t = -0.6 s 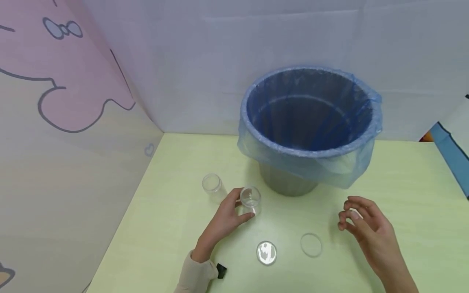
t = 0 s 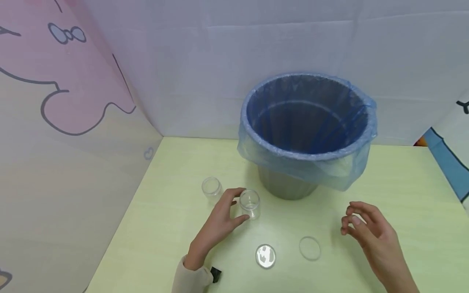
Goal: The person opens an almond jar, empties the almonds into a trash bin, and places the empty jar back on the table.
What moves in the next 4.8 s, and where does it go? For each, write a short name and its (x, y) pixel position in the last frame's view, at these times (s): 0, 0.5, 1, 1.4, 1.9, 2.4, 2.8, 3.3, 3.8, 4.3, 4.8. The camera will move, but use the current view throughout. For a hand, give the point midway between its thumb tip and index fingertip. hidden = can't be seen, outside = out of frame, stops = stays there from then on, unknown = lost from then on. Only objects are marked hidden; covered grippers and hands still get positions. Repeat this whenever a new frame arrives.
left hand: (246, 203) (238, 205) (217, 209) (196, 207) (187, 200) (184, 199) unknown
right hand: (349, 211) (358, 221) (366, 223) (375, 224) (382, 219) (391, 223) (393, 224) (389, 219) (393, 216) (391, 218) (389, 220)

